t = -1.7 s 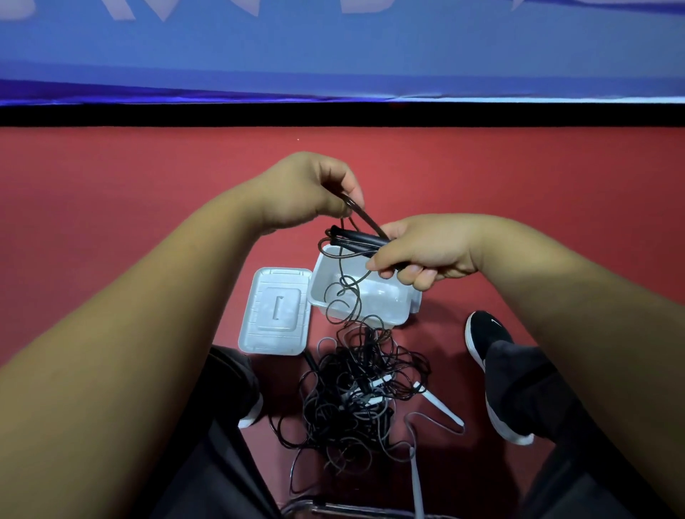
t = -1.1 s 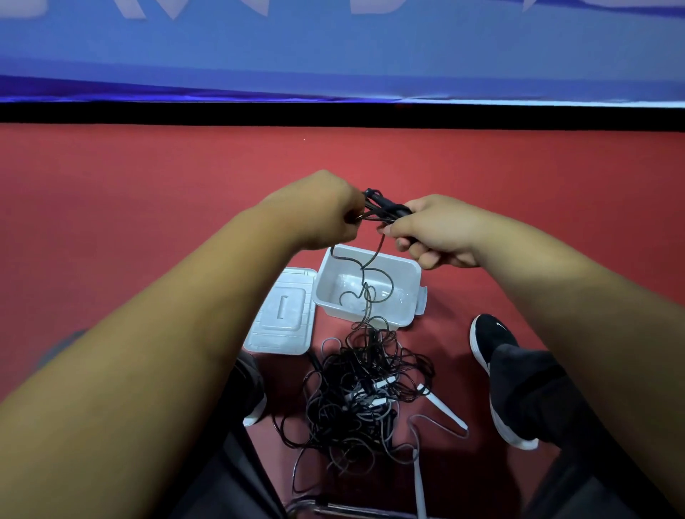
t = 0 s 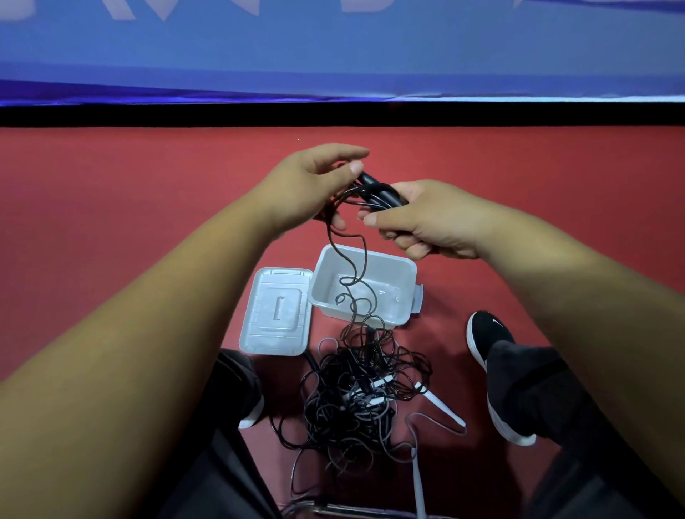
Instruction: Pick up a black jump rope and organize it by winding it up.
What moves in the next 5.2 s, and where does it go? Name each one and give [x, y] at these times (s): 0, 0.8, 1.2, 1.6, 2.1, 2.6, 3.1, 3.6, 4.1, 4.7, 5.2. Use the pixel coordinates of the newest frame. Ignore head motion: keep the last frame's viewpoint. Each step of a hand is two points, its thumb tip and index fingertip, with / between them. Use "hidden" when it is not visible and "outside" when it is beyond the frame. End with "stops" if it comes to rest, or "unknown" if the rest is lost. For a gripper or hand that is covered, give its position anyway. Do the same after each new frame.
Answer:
black jump rope: [381, 196] [381, 210] [386, 189] [384, 190] [381, 196] [379, 196] [380, 199] [380, 199] [395, 167] [395, 169] [377, 200]
left hand: [360, 171]/[368, 159] [347, 175]/[361, 176] [351, 155]/[342, 186] [357, 196]/[359, 217] [352, 165]/[350, 156] [349, 174]/[356, 171] [351, 165]/[354, 169] [350, 170]/[357, 174] [359, 168]/[369, 197] [367, 221]/[364, 225] [353, 205]/[358, 212]
right hand: [367, 224]/[366, 218] [375, 179]/[349, 218] [381, 168]/[367, 185] [382, 174]/[376, 191] [378, 182]/[376, 195] [375, 201]/[374, 207] [373, 206]/[370, 203] [377, 203]/[365, 216] [393, 174]/[381, 182] [383, 174]/[383, 183] [380, 227]/[369, 233]

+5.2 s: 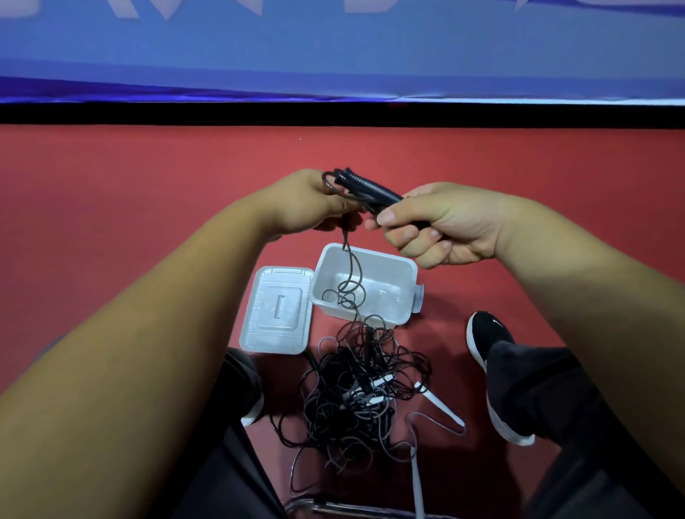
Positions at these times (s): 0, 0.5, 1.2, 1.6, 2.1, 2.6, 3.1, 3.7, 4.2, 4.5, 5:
black jump rope: [380, 199] [372, 251] [394, 198] [401, 180] [402, 180] [423, 173] [402, 175] [374, 237] [395, 210] [382, 199] [391, 195]
left hand: [356, 204]/[361, 211] [368, 212]/[375, 204] [364, 202]/[384, 189] [375, 204]/[365, 191] [353, 213]/[347, 228] [358, 211]/[367, 201] [354, 202]/[350, 215] [345, 211]/[360, 206] [358, 216]/[381, 199] [360, 230]/[336, 195] [371, 183]/[362, 196]
right hand: [383, 225]/[372, 231] [379, 281]/[391, 271] [380, 216]/[390, 215] [407, 148]/[398, 196] [397, 171]/[400, 191] [415, 161]/[415, 178] [395, 164]/[402, 181] [371, 257]/[384, 257] [378, 224]/[381, 222] [369, 201]/[368, 207] [388, 178]/[388, 193]

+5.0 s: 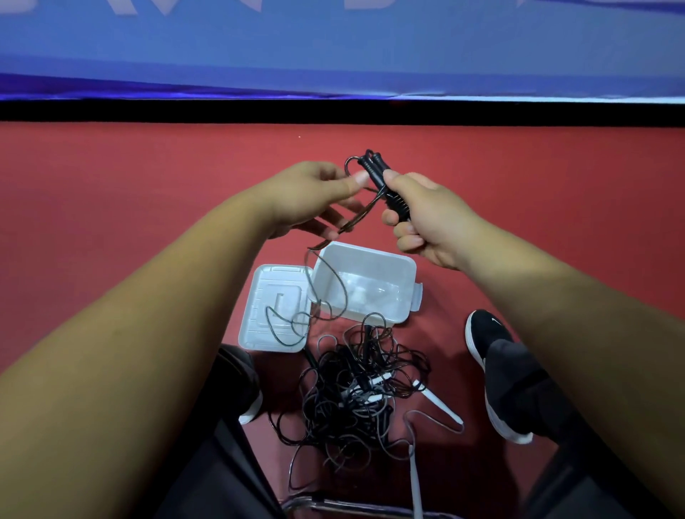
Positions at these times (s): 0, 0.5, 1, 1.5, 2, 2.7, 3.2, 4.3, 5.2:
black jump rope: [389, 193] [381, 215] [388, 222] [398, 213] [398, 207] [405, 200] [420, 179] [382, 249] [389, 211]
left hand: [368, 181]/[360, 194] [347, 180]/[356, 180] [354, 186]/[360, 185] [359, 177]/[364, 179] [365, 173]/[366, 176] [365, 223]/[363, 230] [360, 215]/[381, 210] [362, 221]/[371, 213] [361, 234]/[358, 218]
right hand: [386, 176]/[387, 191] [374, 193]/[361, 220] [377, 201]/[361, 220] [385, 196]/[377, 215] [389, 196]/[386, 206] [400, 189]/[402, 203] [415, 165]/[418, 183] [380, 273]/[377, 275] [374, 224]/[383, 229]

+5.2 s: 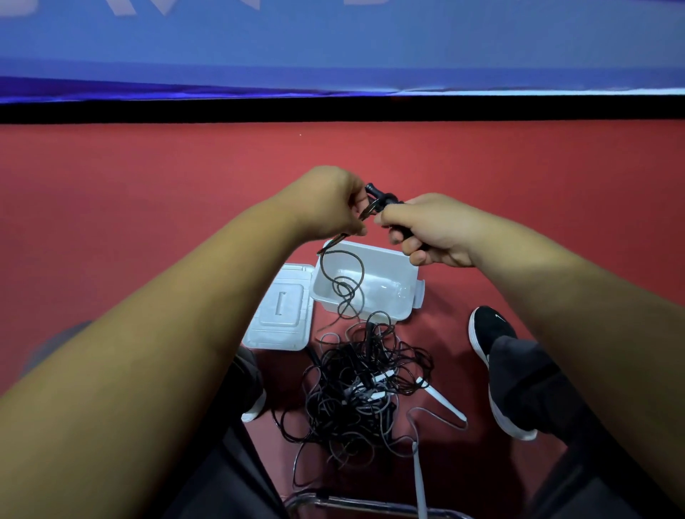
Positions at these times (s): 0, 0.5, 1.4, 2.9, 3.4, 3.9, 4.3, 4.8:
black jump rope: [389, 208] [395, 211] [408, 195] [416, 183] [396, 222] [395, 248] [392, 221] [391, 224]
left hand: [361, 231]/[357, 215] [381, 220]/[369, 219] [367, 190]/[373, 186] [346, 214]/[357, 212] [346, 204]/[359, 204] [356, 205]/[373, 198] [347, 226]/[364, 212] [353, 244]/[358, 221]
right hand: [374, 220]/[383, 225] [380, 184]/[383, 217] [402, 174]/[400, 204] [407, 167]/[415, 185] [383, 212]/[356, 235] [379, 251]/[383, 256] [374, 229]/[393, 244] [376, 205]/[383, 226]

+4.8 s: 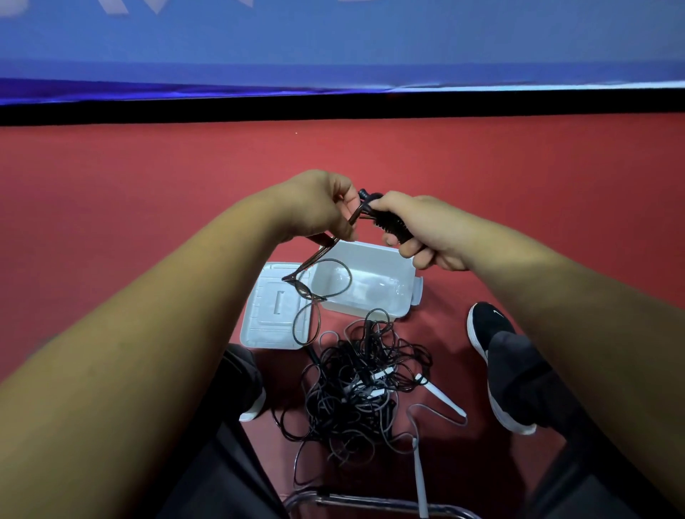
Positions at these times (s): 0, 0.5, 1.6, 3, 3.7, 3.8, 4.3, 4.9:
black jump rope: [387, 220] [392, 212] [392, 199] [388, 217] [386, 225] [386, 227] [389, 233] [386, 221]
left hand: [350, 242]/[354, 219] [362, 213]/[369, 215] [362, 216]/[349, 211] [360, 184]/[362, 188] [357, 195]/[369, 194] [357, 196]/[368, 199] [352, 203]/[364, 209] [351, 181]/[362, 196]
right hand: [373, 202]/[379, 223] [382, 180]/[380, 214] [381, 178]/[386, 200] [371, 194]/[375, 222] [369, 200]/[373, 227] [370, 206]/[372, 230] [363, 207]/[367, 235] [368, 197]/[373, 227]

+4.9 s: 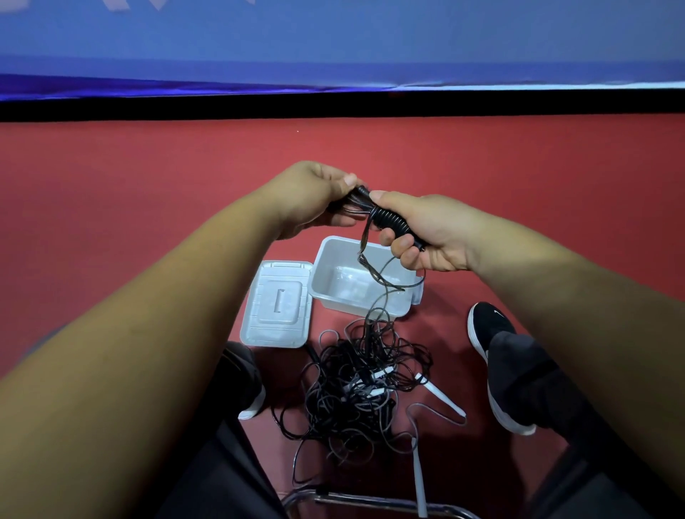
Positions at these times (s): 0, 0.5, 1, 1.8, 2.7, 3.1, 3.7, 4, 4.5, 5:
black jump rope: [387, 220] [407, 191] [402, 193] [395, 193] [393, 236] [389, 207] [398, 204] [394, 207] [415, 195] [407, 198]
left hand: [353, 179]/[363, 194] [369, 216]/[388, 209] [368, 219]/[361, 223] [349, 230]/[354, 225] [354, 210]/[364, 202] [365, 223]/[358, 203] [356, 227]/[376, 226] [352, 234]/[351, 242] [355, 202]/[360, 196] [350, 223]/[348, 217]
right hand: [369, 196]/[374, 226] [393, 164]/[391, 195] [385, 166]/[391, 199] [380, 170]/[378, 207] [369, 233]/[375, 245] [378, 175]/[381, 209] [386, 171]/[387, 204] [383, 175]/[383, 207] [413, 173]/[399, 196] [400, 173]/[378, 205]

